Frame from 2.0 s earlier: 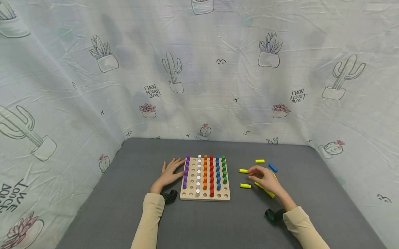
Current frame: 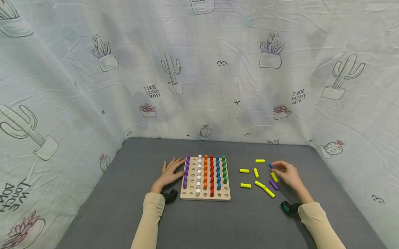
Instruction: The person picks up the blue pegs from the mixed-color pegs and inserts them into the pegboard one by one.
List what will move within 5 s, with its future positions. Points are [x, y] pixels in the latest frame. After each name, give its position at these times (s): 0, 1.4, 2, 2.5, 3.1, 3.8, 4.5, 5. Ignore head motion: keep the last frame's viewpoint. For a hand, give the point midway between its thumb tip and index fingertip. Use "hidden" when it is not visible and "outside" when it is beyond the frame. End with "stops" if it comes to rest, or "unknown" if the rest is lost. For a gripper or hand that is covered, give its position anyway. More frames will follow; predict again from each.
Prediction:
blue cylindrical peg: [272, 167] [272, 166] [272, 166] [272, 165] [268, 165] [255, 165] [246, 167] [238, 171]
right hand: [272, 168] [272, 167] [272, 168] [272, 166] [267, 166] [255, 166] [244, 170] [237, 173]

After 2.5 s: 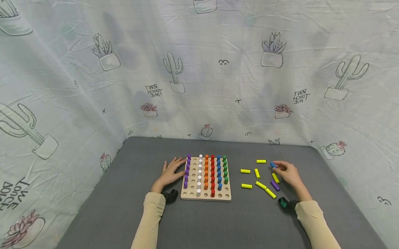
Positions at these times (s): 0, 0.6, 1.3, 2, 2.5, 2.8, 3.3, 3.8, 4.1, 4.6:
blue cylindrical peg: [273, 165] [269, 166] [257, 165] [247, 168] [239, 171] [236, 173] [232, 176] [229, 181] [227, 183] [225, 187]
right hand: [273, 167] [268, 167] [256, 167] [245, 170] [238, 174] [235, 176] [230, 179] [227, 183] [225, 186] [222, 189]

